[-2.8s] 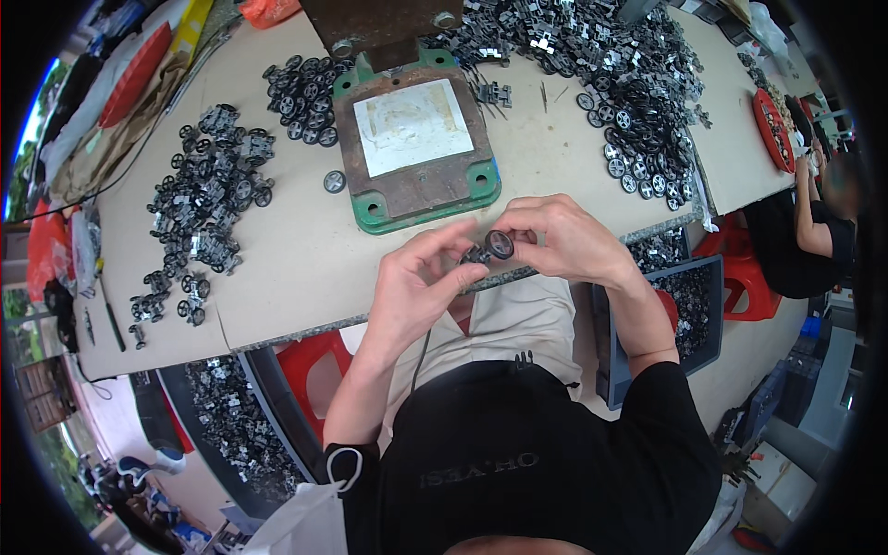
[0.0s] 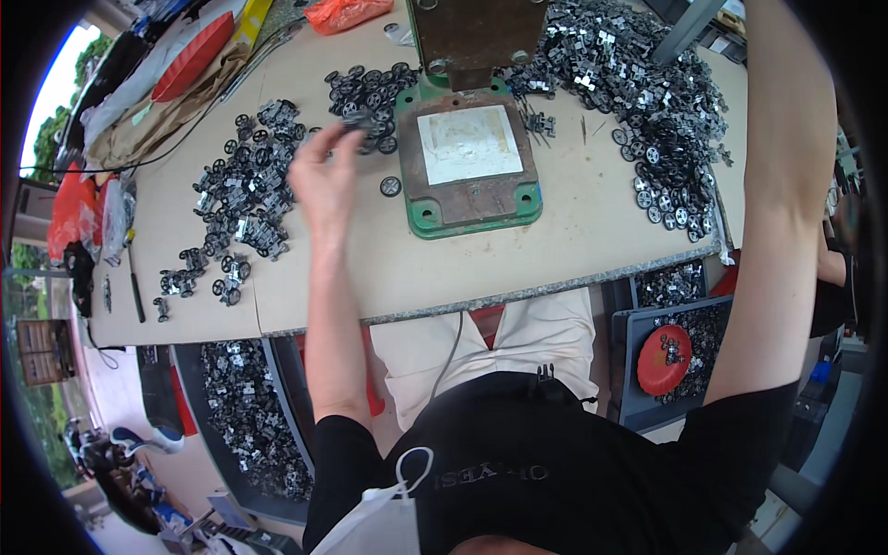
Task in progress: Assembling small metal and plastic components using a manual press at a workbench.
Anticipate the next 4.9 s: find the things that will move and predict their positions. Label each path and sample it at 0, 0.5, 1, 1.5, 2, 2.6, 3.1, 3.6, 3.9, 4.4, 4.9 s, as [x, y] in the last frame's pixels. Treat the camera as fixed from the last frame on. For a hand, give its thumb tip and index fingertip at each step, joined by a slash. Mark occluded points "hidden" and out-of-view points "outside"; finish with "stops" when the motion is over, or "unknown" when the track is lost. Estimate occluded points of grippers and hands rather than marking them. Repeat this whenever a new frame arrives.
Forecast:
grey toy chassis with two wheels: [361, 121] [327, 189] stops
black spoked toy wheel: [390, 186] [391, 187] [457, 235] [498, 244] [501, 247] [498, 254] [501, 251] [502, 254] [501, 247] [509, 244] [498, 249]
thin metal axle pin: [583, 128] [583, 128] [592, 128] [518, 226] [511, 234] [520, 244] [520, 242] [523, 243] [524, 236] [536, 238] [526, 241]
grey toy chassis: hidden hidden hidden hidden hidden hidden hidden [596, 88] [584, 171] [564, 228] [556, 234]
left hand: [354, 136]/[344, 124] [388, 197]/[394, 169] [459, 250]/[462, 218] [487, 245]/[500, 222] [487, 247]/[500, 226] [485, 255]/[496, 232] [488, 250]/[503, 230] [489, 251]/[505, 232] [490, 249]/[501, 227] [510, 254]/[507, 227] [503, 260]/[497, 230]

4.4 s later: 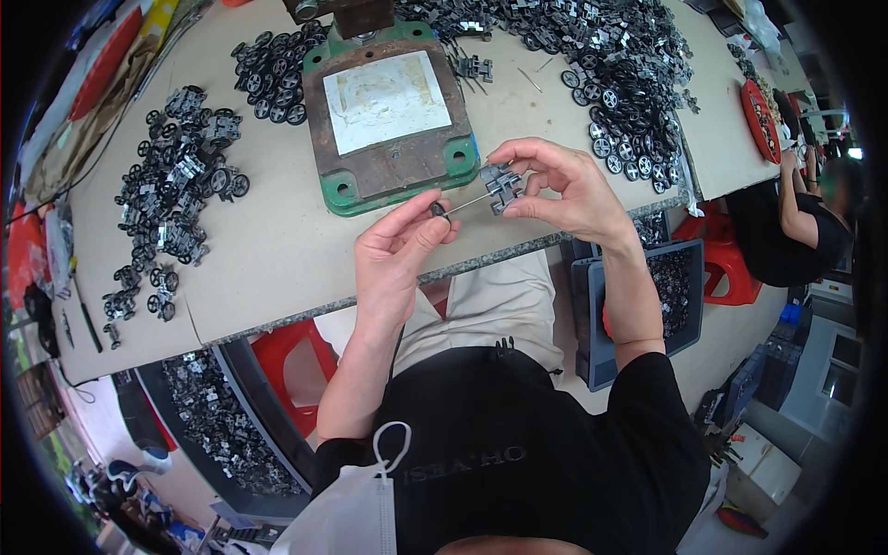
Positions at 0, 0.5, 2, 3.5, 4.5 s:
black spoked toy wheel: [440, 211] [427, 219] stops
thin metal axle pin: [468, 204] [457, 210] [448, 207] [451, 189] [459, 195]
grey toy chassis: [504, 187] [494, 195] [469, 180] [440, 203] [445, 206]
black spoked toy wheel: hidden hidden hidden [567, 79] [523, 152]
left hand: [441, 224]/[435, 191] [433, 231]/[423, 197] [431, 233]/[418, 202] [407, 220]/[419, 194] [411, 218]/[425, 196]
right hand: [513, 209]/[497, 158] [502, 216]/[481, 162] [477, 203]/[464, 158] [573, 78]/[575, 65] [530, 166]/[518, 135]

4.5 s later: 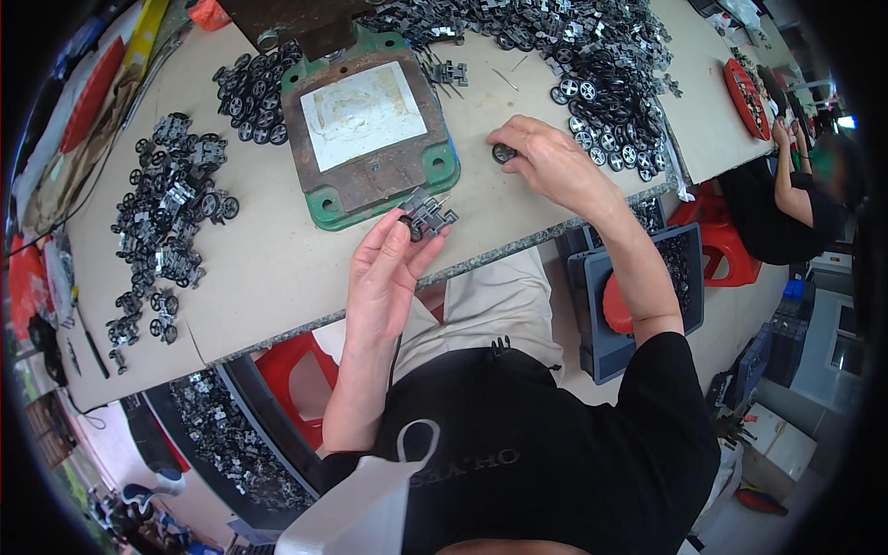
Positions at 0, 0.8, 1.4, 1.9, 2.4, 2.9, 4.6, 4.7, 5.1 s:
black spoked toy wheel: [411, 228] [421, 232] [423, 227] [429, 236] [352, 105] [350, 100] [351, 111] [355, 108] [323, 112]
thin metal axle pin: [441, 201] [458, 209] [461, 212] hidden hidden hidden hidden hidden hidden
grey toy chassis: [429, 214] [437, 219] [440, 217] [426, 229] [343, 94] [339, 91] [342, 103] [346, 99] [314, 105]
black spoked toy wheel: [504, 153] [471, 199] [473, 205] [442, 212] [345, 81] [341, 77] [346, 90] [350, 86] [318, 93]
left hand: [396, 228]/[408, 205] [417, 236]/[418, 206] [432, 240]/[423, 209] [437, 243]/[424, 201] [348, 104]/[333, 91] [344, 103]/[329, 88] [362, 105]/[351, 91] [347, 110]/[336, 97] [317, 111]/[303, 101]
right hand: [511, 166]/[497, 137] [483, 214]/[452, 183] [473, 208]/[463, 210] [456, 213]/[449, 195] [459, 165]/[454, 154] outside unknown

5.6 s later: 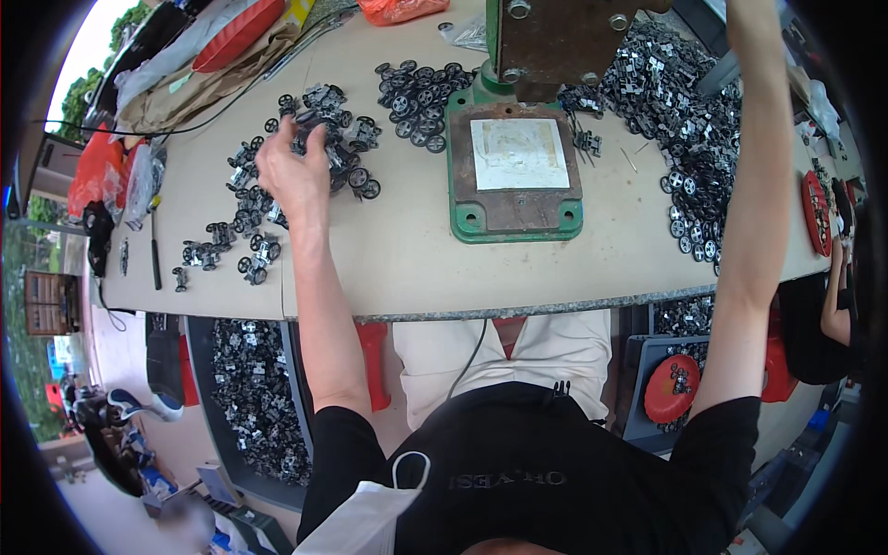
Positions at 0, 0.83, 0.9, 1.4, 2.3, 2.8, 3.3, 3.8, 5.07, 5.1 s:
black spoked toy wheel: hidden [357, 126] [356, 125] [472, 218] [526, 258] [532, 260] [537, 260] [536, 264] [540, 257] [540, 257]
grey toy chassis: [587, 143] [575, 140] [573, 142] [616, 185] [599, 192] [599, 192] [599, 192] [599, 192] [590, 226] [590, 227]
thin metal axle pin: [629, 160] hidden hidden hidden [606, 156] [547, 249] [554, 248] [556, 254] [567, 245] [567, 245]
black spoked toy wheel: hidden hidden hidden hidden hidden [652, 179] [652, 179] [665, 175] [635, 212] [635, 212]
left hand: [323, 128]/[300, 119] [367, 133]/[358, 120] [367, 131]/[359, 120] [458, 207]/[480, 205] [515, 264]/[528, 234] [519, 265]/[531, 237] [527, 264]/[536, 239] [522, 265]/[537, 244] [539, 264]/[539, 239] [539, 265]/[539, 239]
right hand: outside [583, 152]/[584, 133] [582, 153]/[582, 133] [588, 210]/[588, 180] [615, 150]/[614, 148] [561, 239]/[552, 233] [561, 253]/[560, 245] [662, 180]/[664, 157] [591, 241]/[584, 218] [590, 242]/[584, 218]

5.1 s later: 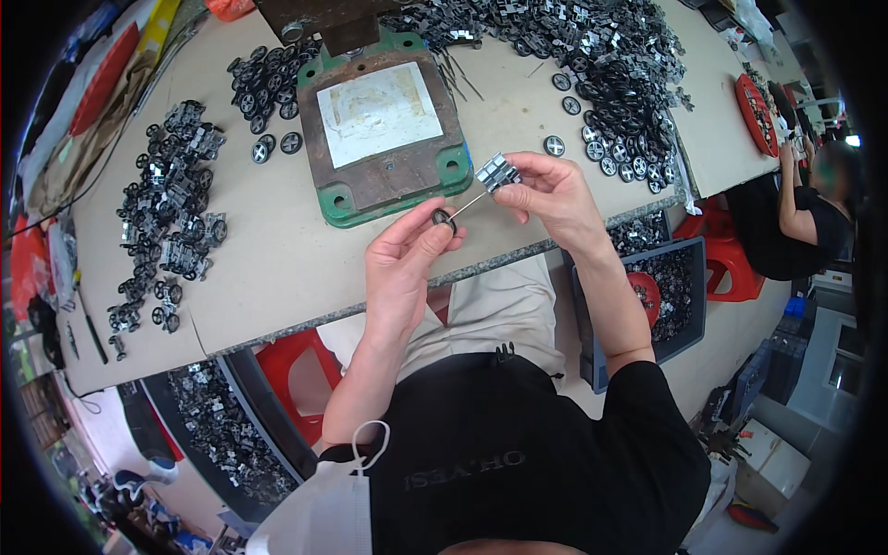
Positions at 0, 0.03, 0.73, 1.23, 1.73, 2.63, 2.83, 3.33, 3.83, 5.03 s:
grey toy chassis: [498, 173] [498, 175] [491, 180] [487, 187] [494, 195] [470, 212] [463, 216] stops
thin metal axle pin: [469, 204] [469, 204] [461, 210] [464, 215] [466, 220] [493, 211] [483, 204] [464, 208] [480, 209] [477, 208]
black spoked toy wheel: [554, 146] [554, 146] [554, 146] [554, 146] [554, 146] [554, 146] [554, 146] [533, 144] [492, 200] [486, 199]
left hand: [443, 230]/[440, 200] [443, 231]/[439, 200] [440, 234]/[431, 202] [441, 236]/[435, 205] [438, 236]/[440, 212] [451, 235]/[443, 203] [431, 230]/[441, 203] [419, 229]/[438, 208] [439, 233]/[453, 205] [448, 235]/[443, 201]
right hand: [502, 191]/[490, 165] [501, 193]/[490, 164] [491, 199]/[484, 169] [484, 207]/[478, 191] [485, 213]/[484, 192] [464, 229]/[460, 202] [483, 223]/[481, 173] [540, 162]/[532, 133] [504, 202]/[473, 186] [491, 212]/[474, 195]

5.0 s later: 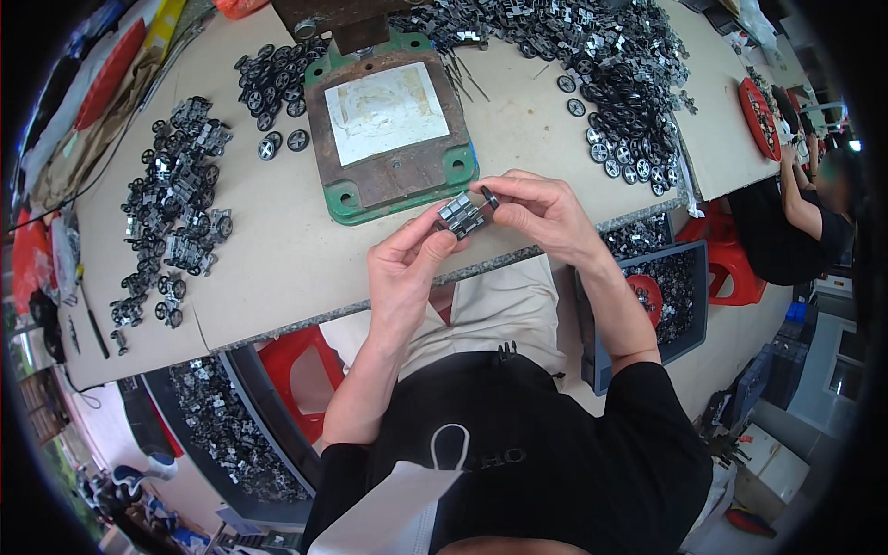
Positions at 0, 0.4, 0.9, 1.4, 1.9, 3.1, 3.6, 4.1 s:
black spoked toy wheel: [443, 228] [445, 228] [449, 226] [372, 105] [379, 107] [387, 106] [382, 102] [388, 85]
grey toy chassis: [461, 215] [462, 217] [465, 215] [366, 89] [369, 95] [377, 96] [372, 91] [377, 74]
black spoked toy wheel: [490, 198] [490, 201] [495, 200] [367, 73] [371, 82] [380, 83] [375, 77] [381, 59]
left hand: [452, 234]/[448, 200] [457, 241]/[450, 204] [454, 237]/[450, 199] [371, 103]/[358, 83] [376, 107]/[366, 85] [384, 107]/[368, 82] [381, 101]/[365, 76] [385, 93]/[363, 65]
right hand: [495, 211]/[479, 194] [493, 201]/[484, 198] [487, 218]/[478, 208] [473, 188]/[467, 157] [548, 153]/[537, 129] unknown

